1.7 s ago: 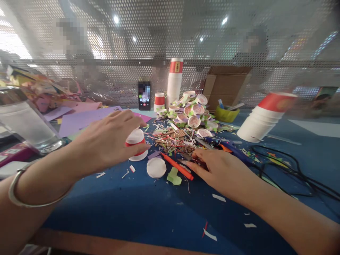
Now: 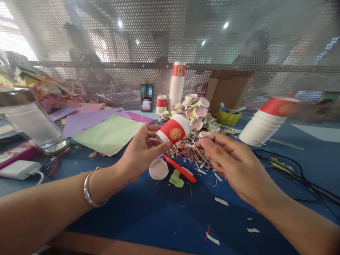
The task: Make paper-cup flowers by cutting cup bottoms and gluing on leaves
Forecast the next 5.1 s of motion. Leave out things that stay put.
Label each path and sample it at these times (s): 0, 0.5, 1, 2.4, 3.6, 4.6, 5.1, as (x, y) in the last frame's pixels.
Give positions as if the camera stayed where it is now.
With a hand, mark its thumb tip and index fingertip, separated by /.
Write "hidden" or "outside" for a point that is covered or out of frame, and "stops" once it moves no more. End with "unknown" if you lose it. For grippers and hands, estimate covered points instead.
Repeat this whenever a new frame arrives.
red and white paper cup: (174, 131) (176, 132) (177, 132) (181, 132) (185, 137) (187, 134) (187, 134)
small metal cutter: (203, 141) (185, 149) (184, 150) (187, 150) (189, 157) (189, 155) (188, 154)
left hand: (175, 141)/(162, 131) (179, 151)/(162, 132) (179, 151)/(162, 133) (179, 146)/(164, 137) (186, 156)/(169, 147) (186, 145)/(175, 140) (186, 148)/(175, 140)
right hand: (201, 140)/(199, 150) (189, 148)/(188, 166) (187, 149)/(192, 167) (190, 149)/(191, 169) (188, 147)/(188, 165) (188, 147)/(190, 163) (187, 148)/(194, 167)

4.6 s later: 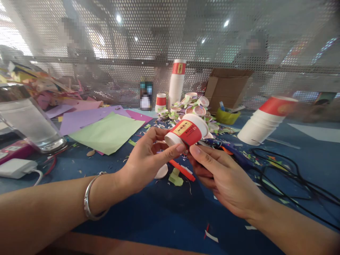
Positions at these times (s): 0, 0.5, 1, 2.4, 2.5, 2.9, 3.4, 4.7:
red and white paper cup: (187, 132) (186, 133) (187, 134) (189, 131) (189, 131) (191, 131) (193, 133) (195, 130)
left hand: (185, 144)/(174, 139) (185, 146)/(174, 139) (187, 151)/(176, 139) (183, 143)/(172, 141) (184, 144)/(171, 144) (188, 153)/(175, 143) (186, 159)/(174, 137) (182, 137)/(175, 138)
right hand: (188, 146)/(190, 162) (187, 147)/(193, 166) (186, 148)/(190, 164) (187, 147)/(191, 167) (186, 148)/(190, 167) (188, 148)/(197, 171) (189, 148)/(196, 171) (191, 146)/(192, 169)

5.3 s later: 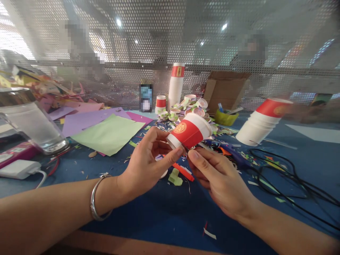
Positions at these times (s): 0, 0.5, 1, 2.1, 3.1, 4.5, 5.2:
left hand: (185, 149)/(172, 143) (186, 145)/(174, 145) (190, 151)/(174, 148) (186, 152)/(170, 134) (189, 151)/(172, 143) stops

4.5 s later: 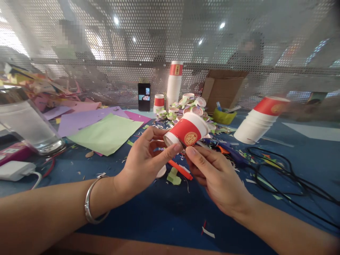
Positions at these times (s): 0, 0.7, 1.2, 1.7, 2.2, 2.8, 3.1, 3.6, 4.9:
red and white paper cup: (187, 132) (186, 133) (185, 153) stops
right hand: (185, 146)/(190, 167) (183, 146)/(189, 167) (184, 146)/(191, 168) (184, 147)/(185, 167) (185, 146)/(192, 168) (187, 146)/(192, 166) (185, 146)/(187, 162) (184, 152)/(183, 165) (184, 152)/(185, 168)

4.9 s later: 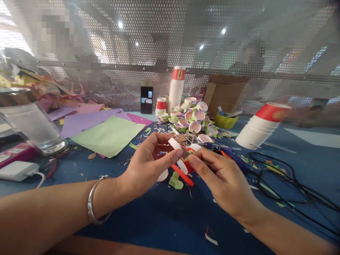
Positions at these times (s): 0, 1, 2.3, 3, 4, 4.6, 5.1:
white paper cup bottom: (176, 147) (176, 147) (178, 149) (176, 150) (166, 141) (167, 144) (167, 139)
small metal cutter: (186, 155) (186, 155) hidden (194, 143) (208, 144) (206, 145) (210, 145)
left hand: (184, 150)/(173, 141) (186, 151)/(175, 142) (187, 151)/(176, 144) (174, 140)/(176, 138) (164, 134)/(169, 137) (167, 137)/(171, 139) (163, 131)/(171, 135)
right hand: (187, 157)/(188, 172) (187, 156)/(188, 173) (188, 152)/(192, 172) (191, 147)/(190, 156) (194, 146)/(201, 147) (193, 146)/(198, 151) (191, 153)/(198, 142)

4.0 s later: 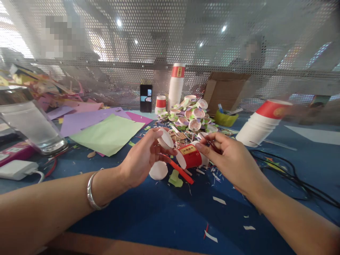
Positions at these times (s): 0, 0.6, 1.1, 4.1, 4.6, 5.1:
red and white paper cup: (190, 156) (191, 157) (185, 152) hidden (263, 111) (263, 111)
white paper cup bottom: (166, 139) (167, 142) (166, 137) (173, 148) (175, 149) (170, 139)
small metal cutter: (208, 142) (206, 143) (210, 142) hidden hidden (219, 103)
left hand: (163, 132)/(169, 135) (166, 135)/(170, 137) (162, 129)/(170, 133) (176, 141)/(181, 140) (178, 143)/(180, 141) (169, 135)/(170, 132)
right hand: (194, 144)/(201, 145) (193, 144)/(198, 148) (190, 151)/(198, 140) unknown

